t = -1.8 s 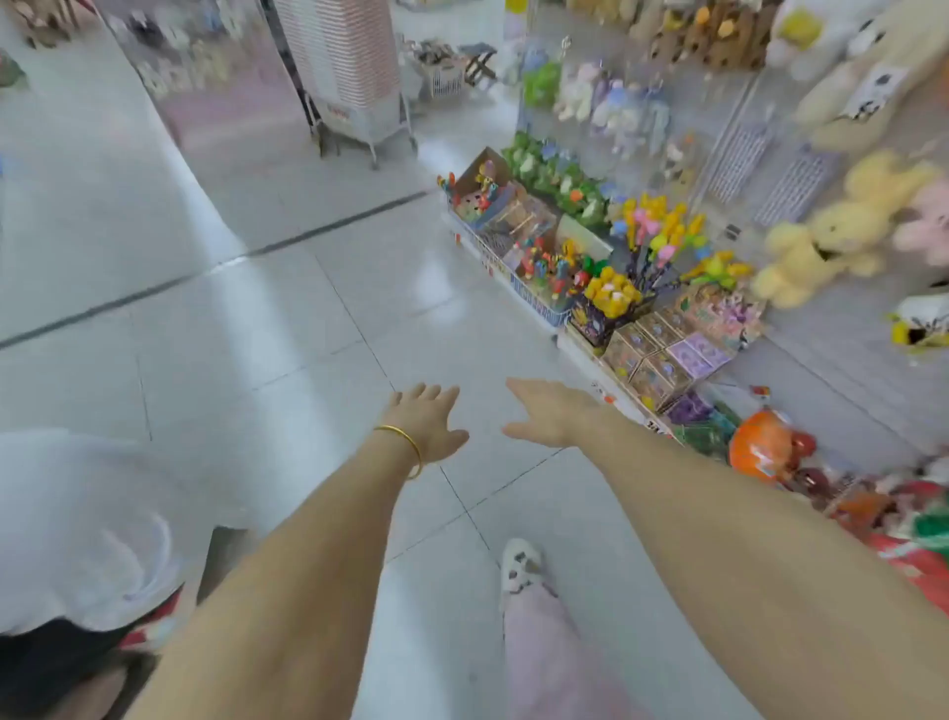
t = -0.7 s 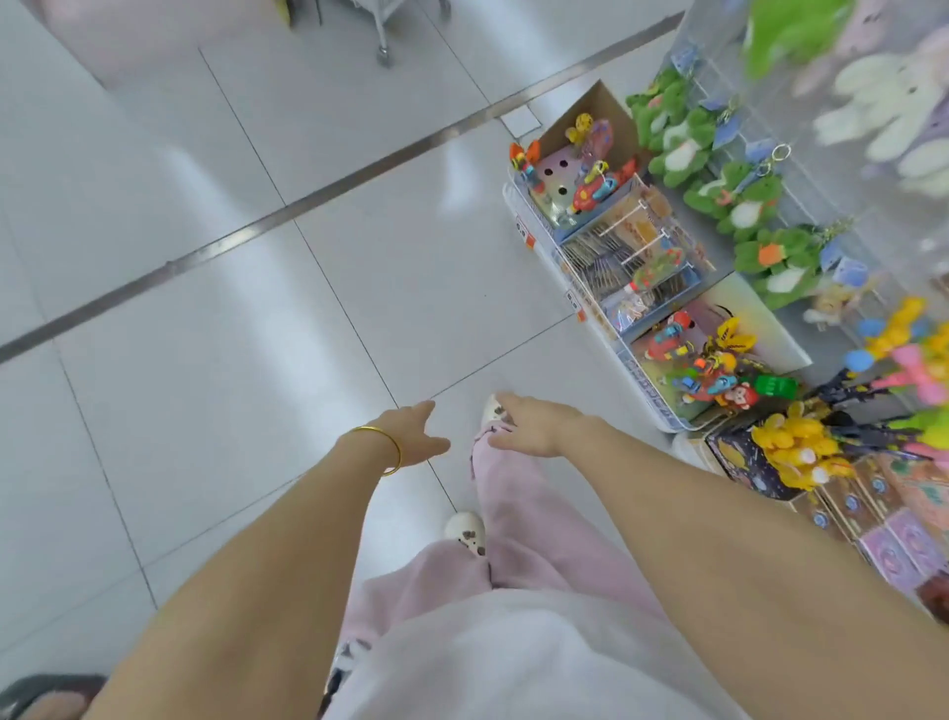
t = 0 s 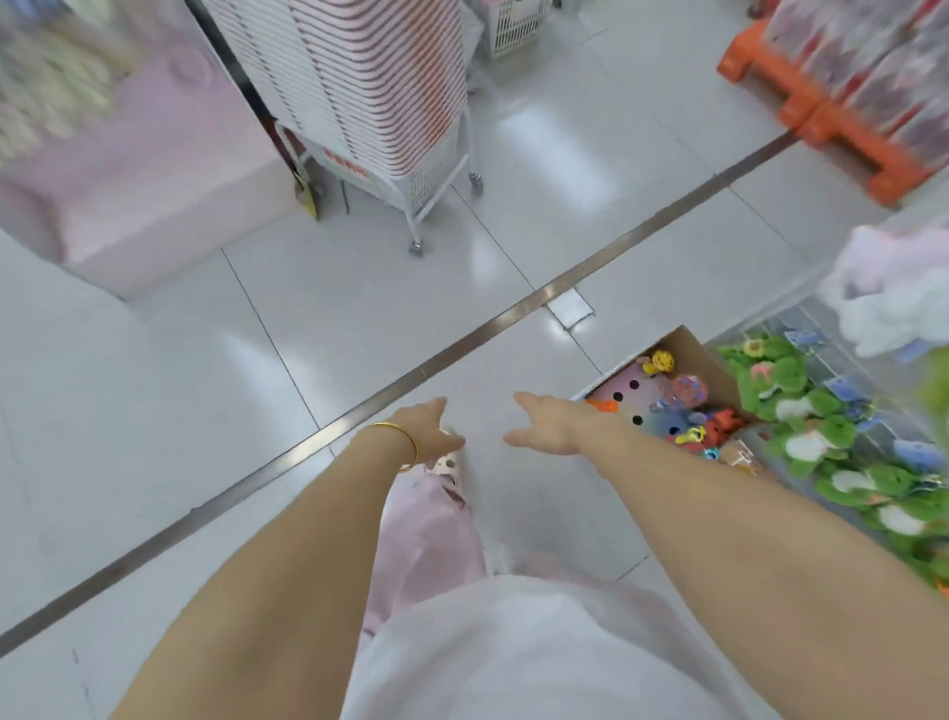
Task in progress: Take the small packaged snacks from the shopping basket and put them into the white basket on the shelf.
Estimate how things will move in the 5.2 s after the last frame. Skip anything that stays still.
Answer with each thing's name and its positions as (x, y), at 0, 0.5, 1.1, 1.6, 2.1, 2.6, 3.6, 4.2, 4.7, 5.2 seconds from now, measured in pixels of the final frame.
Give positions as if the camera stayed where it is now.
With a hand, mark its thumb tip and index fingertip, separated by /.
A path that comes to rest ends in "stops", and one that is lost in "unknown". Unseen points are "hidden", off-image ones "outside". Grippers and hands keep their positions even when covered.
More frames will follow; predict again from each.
left hand: (459, 438)/(443, 398) (523, 171)/(514, 158) outside outside outside outside outside outside outside outside
right hand: (505, 433)/(516, 389) (560, 179)/(572, 185) outside outside outside outside outside outside outside outside

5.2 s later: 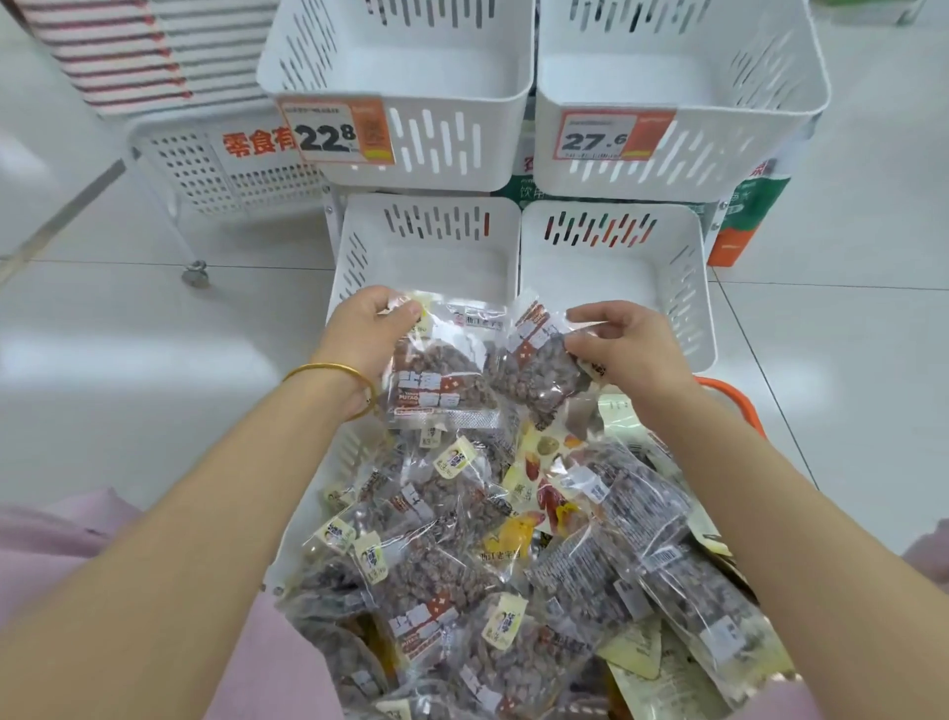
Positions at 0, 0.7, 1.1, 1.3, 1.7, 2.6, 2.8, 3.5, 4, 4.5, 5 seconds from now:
clear packet of brown snacks: (442, 364) (419, 309) (437, 360) (395, 334) (410, 284) (383, 345) stops
clear packet of brown snacks: (541, 361) (534, 373) (463, 364) (418, 334) (409, 294) (379, 352) stops
clear packet of brown snacks: hidden hidden hidden hidden (402, 407) (402, 407) (402, 407) (415, 407) (446, 410) (404, 359) (402, 327)
clear packet of brown snacks: hidden hidden hidden hidden (485, 406) (485, 406) (485, 406) (465, 411) (511, 345) (518, 340) (424, 328)
left hand: (416, 301)/(413, 315) (384, 238)/(397, 257) (465, 312)/(450, 312) (422, 312)/(400, 299) (348, 339)/(329, 316) (366, 357)/(329, 317) (364, 357)/(331, 318) (433, 418)/(403, 432) (428, 390)/(426, 394) (361, 344)/(364, 345) (421, 329)/(398, 302)
right hand: (567, 341)/(567, 318) (526, 313)/(533, 299) (438, 276)/(468, 246) (411, 290)/(426, 267) (420, 307)/(412, 268) (385, 335)/(391, 315) (443, 307)/(435, 297) (484, 407)/(471, 391) (538, 344)/(532, 333) (541, 324)/(536, 335) (433, 313)/(470, 275)

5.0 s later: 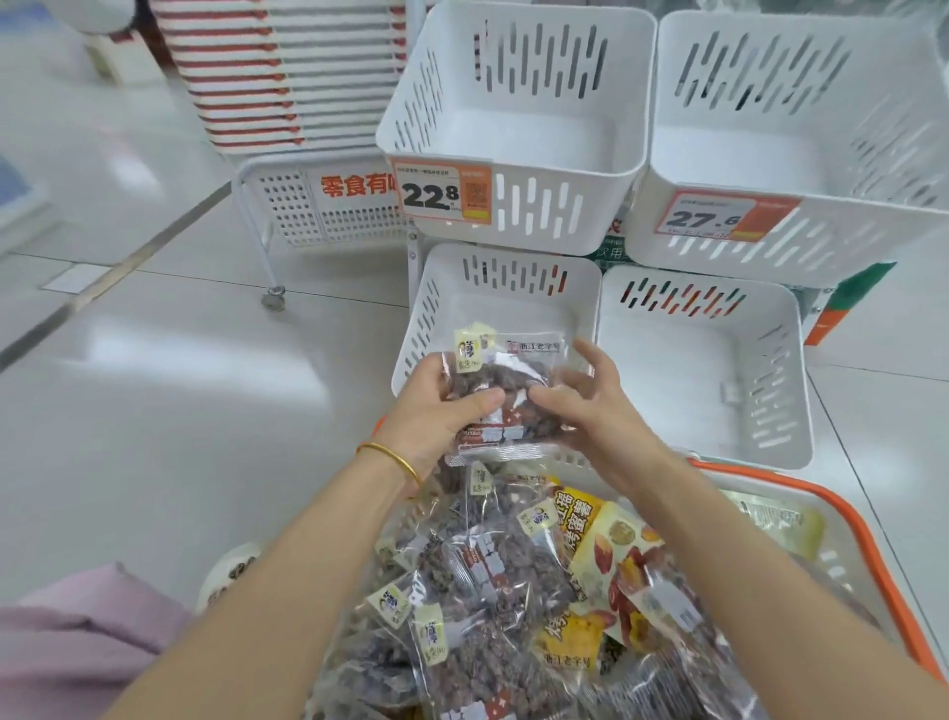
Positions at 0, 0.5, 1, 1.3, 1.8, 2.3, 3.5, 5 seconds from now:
clear packet of brown snacks: (483, 389) (494, 303) (457, 349) stops
clear packet of brown snacks: (507, 393) (480, 328) (447, 370) stops
clear packet of brown snacks: hidden hidden hidden hidden (493, 500) (475, 496) (529, 432) (451, 317)
clear packet of brown snacks: (504, 552) (504, 552) (504, 552) (504, 552) (504, 552) (499, 551) (569, 448) (454, 335)
left hand: (504, 394)/(482, 363) (441, 388)/(409, 346) (441, 388)/(406, 342) (442, 389)/(409, 345) (442, 390)/(411, 351) (483, 451)/(469, 450) (564, 478)/(525, 367) (463, 388)/(447, 350)
right hand: (522, 382)/(557, 341) (490, 326)/(513, 297) (476, 371)/(463, 342) (460, 349)/(451, 343) (488, 340)/(479, 321) (519, 534)/(535, 487) (539, 409)/(554, 391) (475, 336)/(466, 313)

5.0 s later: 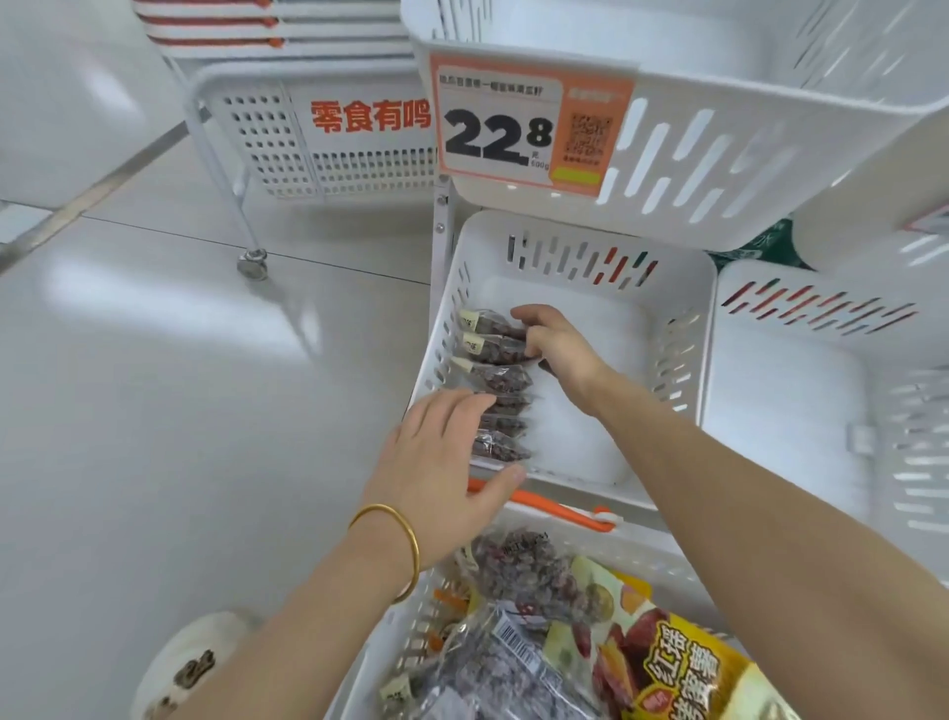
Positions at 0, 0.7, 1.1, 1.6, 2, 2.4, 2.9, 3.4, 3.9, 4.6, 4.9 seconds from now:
clear packet of brown snacks: (504, 668) (504, 668) (510, 663) (510, 626) (510, 556) (532, 532) (566, 582) (622, 552) (630, 550) (603, 271) (517, 279)
clear packet of brown snacks: (526, 573) (526, 573) (541, 596) (758, 608) (799, 591) (719, 632) (816, 663) (768, 639) (697, 593) (584, 297) (510, 303)
left hand: (524, 459)/(495, 385) (495, 464)/(481, 420) (511, 710)/outside (527, 621)/(492, 615) (508, 539)/(462, 552) (551, 531)/(541, 535) (608, 530)/(572, 516) (663, 519)/(636, 506) (675, 626)/(620, 471) (482, 430)/(454, 359) (476, 428)/(455, 363)
right hand: (526, 351)/(512, 314) (592, 578)/(586, 533) (565, 587)/(575, 595) (809, 578)/(823, 606) (874, 569)/(852, 567) (747, 612)/(747, 609) (878, 689)/(792, 599) (829, 638)/(796, 572) (770, 676)/(706, 456) (599, 309)/(614, 278) (545, 312)/(530, 270)

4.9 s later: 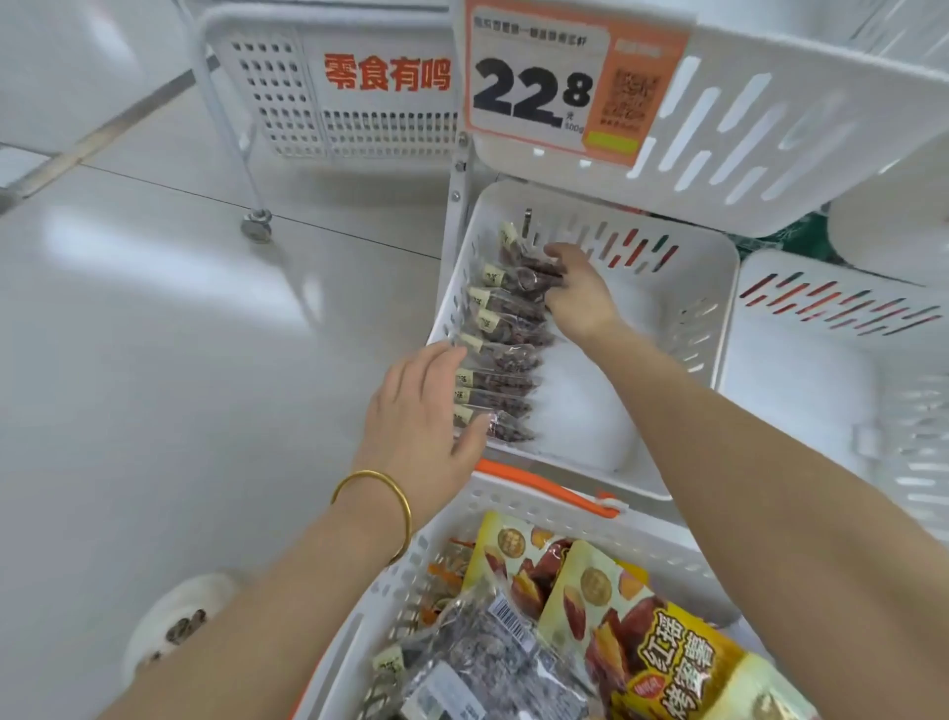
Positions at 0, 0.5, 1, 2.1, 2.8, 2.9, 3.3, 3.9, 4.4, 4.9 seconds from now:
clear packet of brown snacks: (497, 668) (497, 668) (497, 668) (537, 697) (603, 588) (618, 583) (585, 527) (647, 573) (733, 640) (734, 557)
clear packet of brown snacks: outside outside outside outside outside outside outside (829, 684) (854, 686) (784, 613)
left hand: (483, 405)/(465, 338) (474, 404)/(457, 338) (508, 467)/(508, 425) outside/(544, 612) (564, 588)/(608, 579) (561, 582)/(617, 574) (573, 648)/(569, 481) (642, 611)/(638, 499) outside/(735, 565) (721, 573)/(694, 489)
right hand: (557, 292)/(545, 247) (572, 304)/(575, 246) (799, 661)/(734, 610) (816, 714)/outside outside/(872, 706) (896, 710)/(900, 707) (923, 692)/outside (873, 646)/(908, 661) (886, 641)/(942, 666) (852, 660)/(765, 497)

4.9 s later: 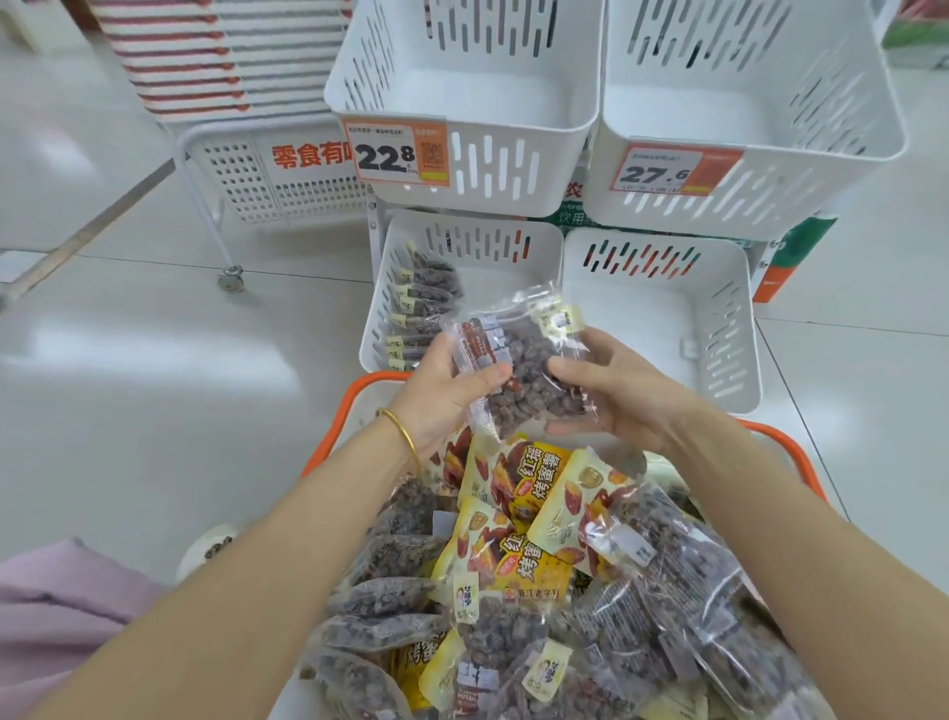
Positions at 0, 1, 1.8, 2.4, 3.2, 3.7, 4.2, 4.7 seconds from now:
clear packet of brown snacks: (507, 353) (487, 355) (490, 357) (490, 357) (490, 357) (490, 357) (490, 357) hidden
clear packet of brown snacks: (526, 368) (489, 377) (492, 372) (492, 372) (492, 372) (492, 372) hidden hidden
clear packet of brown snacks: (497, 635) (497, 635) (497, 635) (497, 635) (484, 537) (450, 471) (462, 449) (519, 415)
clear packet of brown snacks: (660, 546) (660, 546) (660, 546) (667, 549) (651, 459) (578, 469) (562, 449) (553, 421)
left hand: (508, 367)/(495, 335) (430, 354)/(411, 309) (429, 353)/(413, 314) (544, 470)/(535, 466) (486, 480)/(458, 489) (451, 399)/(443, 418) (473, 370)/(463, 391) (550, 428)/(512, 383)
right hand: (544, 371)/(543, 340) (488, 373)/(482, 350) (514, 353)/(501, 324) (637, 511)/(637, 463) (688, 408)/(625, 420) (593, 453)/(558, 453) (588, 441)/(564, 437) (576, 416)/(580, 387)

